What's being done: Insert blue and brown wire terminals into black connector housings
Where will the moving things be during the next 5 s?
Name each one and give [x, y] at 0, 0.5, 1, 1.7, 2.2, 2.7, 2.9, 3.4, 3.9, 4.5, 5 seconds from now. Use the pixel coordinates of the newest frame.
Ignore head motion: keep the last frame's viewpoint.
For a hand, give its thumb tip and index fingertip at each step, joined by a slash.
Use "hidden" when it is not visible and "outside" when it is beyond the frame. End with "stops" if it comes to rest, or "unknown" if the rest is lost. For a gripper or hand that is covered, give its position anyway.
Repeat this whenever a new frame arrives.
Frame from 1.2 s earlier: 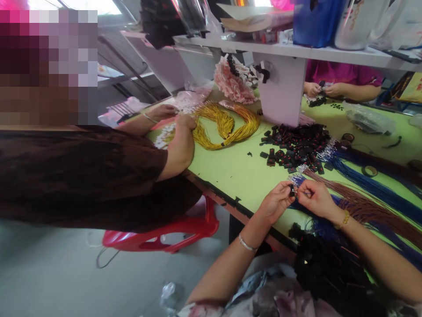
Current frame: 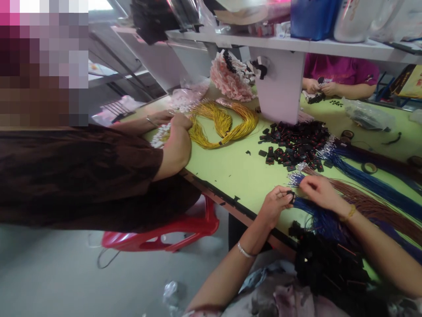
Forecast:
black connector housing: [291, 197] [290, 196] [293, 191] [291, 192] [294, 198] [297, 193] [298, 193] [297, 192] [297, 192] [299, 194] [300, 195]
brown wire with terminal: hidden [312, 177] [298, 175] [299, 193] [299, 197] [306, 193] [307, 194] [306, 193] hidden hidden hidden
brown wire with terminal: hidden hidden hidden hidden hidden [314, 172] [319, 172] [306, 169] [305, 190] stops
left hand: [294, 196]/[291, 192] [291, 194]/[289, 191] [295, 191]/[293, 187] [291, 189]/[291, 187] [295, 193]/[292, 191] [300, 190]/[296, 189] [300, 190]/[297, 189] [300, 191]/[297, 188] [298, 190]/[296, 187] [302, 193]/[298, 189] [305, 196]/[300, 192]
right hand: [303, 187]/[304, 194] [316, 181]/[317, 186] [299, 178]/[300, 182] [300, 197]/[302, 199] [299, 197]/[301, 201] [315, 174]/[314, 180] [320, 172]/[321, 175] [309, 171]/[309, 174] [305, 192]/[309, 196] [304, 195]/[306, 198] [307, 192]/[309, 197]

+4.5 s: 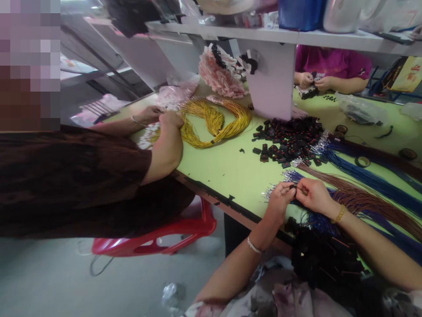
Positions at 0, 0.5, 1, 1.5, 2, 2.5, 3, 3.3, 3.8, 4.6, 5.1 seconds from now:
black connector housing: hidden hidden hidden [262, 156] [257, 166] [264, 180] [281, 189] [283, 191] [284, 192] [294, 193] [284, 190]
blue wire with terminal: hidden hidden [295, 196] [295, 192] [296, 190] [290, 187] [290, 191] [290, 191] [290, 192] [302, 189] [296, 192]
left hand: [297, 189]/[293, 185] [299, 192]/[295, 188] [377, 304]/[373, 269] [264, 163]/[269, 159] [260, 170]/[260, 163] [265, 180]/[263, 174] [280, 189]/[282, 181] [282, 191]/[283, 182] [284, 193]/[283, 185] [293, 199]/[297, 194] [287, 194]/[287, 187]
right hand: [299, 191]/[301, 194] [302, 188]/[304, 193] [295, 198]/[298, 197] [298, 194]/[298, 197] [298, 193]/[300, 197] [293, 191]/[295, 194] [292, 193]/[295, 198] [292, 193]/[295, 198] [291, 193]/[294, 199] [306, 189]/[305, 192] [307, 181]/[308, 182]

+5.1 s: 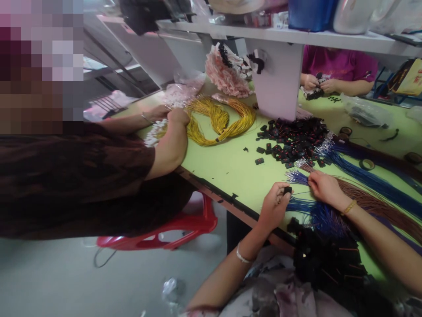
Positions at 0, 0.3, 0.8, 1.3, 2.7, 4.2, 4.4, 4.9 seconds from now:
black connector housing: [288, 190] [288, 193] [289, 191] [290, 192] [295, 191] stops
brown wire with terminal: [309, 176] [310, 176] [298, 176] [297, 191] [300, 189] hidden hidden hidden
left hand: [291, 194]/[290, 187] [291, 194]/[290, 189] [292, 192]/[290, 186] [290, 191]/[292, 184] [299, 191]/[296, 186] stops
right hand: [310, 182]/[311, 184] [312, 180]/[313, 182] [299, 180]/[300, 183] [300, 194]/[303, 198] [303, 189]/[303, 195] [304, 193]/[307, 195] [303, 192]/[304, 195] [302, 192]/[302, 197]

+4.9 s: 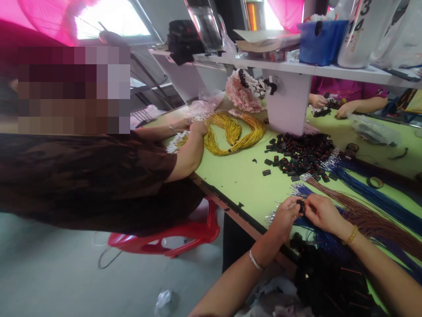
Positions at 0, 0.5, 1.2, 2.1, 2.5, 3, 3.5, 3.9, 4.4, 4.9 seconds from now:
black connector housing: [266, 173] [266, 173] [268, 173] [286, 199] [288, 200] [290, 202] [291, 202] [295, 203] [297, 206] [300, 204]
blue wire with terminal: hidden [298, 206] [295, 202] [295, 202] [295, 203] [295, 203] [297, 200] [306, 209] [307, 212] [309, 211]
left hand: [303, 205]/[302, 200] [376, 306]/[382, 287] [267, 174]/[272, 173] [287, 197]/[288, 192] [289, 199]/[290, 194] [292, 201]/[291, 198] [293, 201]/[291, 198] [298, 201]/[296, 197] [302, 203]/[300, 201] [305, 205]/[303, 201]
right hand: [307, 207]/[307, 212] [302, 207]/[305, 212] [295, 203]/[298, 208] [298, 202]/[300, 208] [298, 205]/[300, 210] [296, 206]/[298, 211] [301, 198]/[301, 205] [319, 194]/[319, 196] [318, 192]/[319, 194] [318, 190]/[319, 194]

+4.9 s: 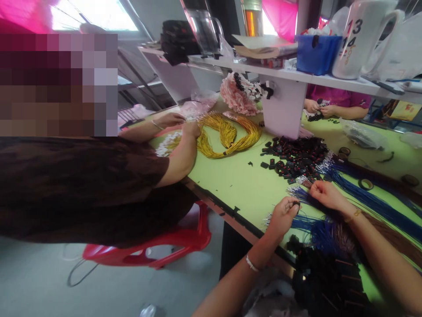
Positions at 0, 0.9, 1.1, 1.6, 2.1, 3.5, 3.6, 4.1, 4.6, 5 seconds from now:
brown wire with terminal: [311, 188] [299, 204] [297, 205] [298, 206] [298, 207] [302, 205] [303, 206] [303, 208] hidden hidden
brown wire with terminal: hidden hidden hidden hidden hidden [319, 187] [319, 187] [304, 184] [302, 205] [300, 206]
left hand: [301, 207]/[299, 203] [293, 204]/[293, 201] [292, 204]/[292, 201] [293, 205]/[291, 202] [293, 206]/[292, 203] [295, 202]/[293, 201] [296, 202]/[293, 201] [296, 202]/[294, 200] stops
right hand: [313, 192]/[314, 196] [300, 205]/[301, 209] [300, 206]/[302, 211] [299, 207]/[302, 213] [299, 208]/[301, 213] [321, 188]/[322, 192] [321, 186]/[322, 190] [306, 186]/[306, 190] [303, 207]/[304, 210] [302, 207]/[303, 210]

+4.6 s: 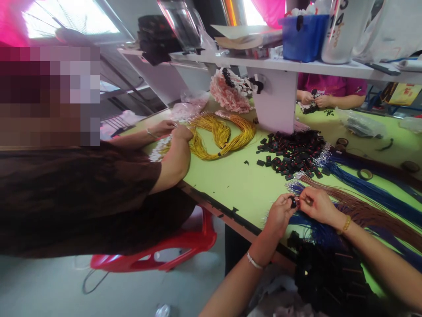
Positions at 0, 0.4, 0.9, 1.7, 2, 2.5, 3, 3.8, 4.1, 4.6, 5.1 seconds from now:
left hand: [294, 200]/[293, 196] [296, 200]/[294, 197] [297, 201]/[295, 198] outside/[377, 281] [273, 172]/[276, 162] [283, 166]/[283, 155] [285, 172]/[286, 165] [291, 167]/[292, 166] [310, 175]/[312, 174] [314, 172]/[312, 167] [306, 169]/[312, 160]
right hand: [302, 202]/[303, 205] [301, 202]/[302, 205] [302, 203]/[301, 207] [295, 210]/[296, 211] [295, 206]/[295, 210] [297, 207]/[297, 211] [294, 208]/[295, 211] stops

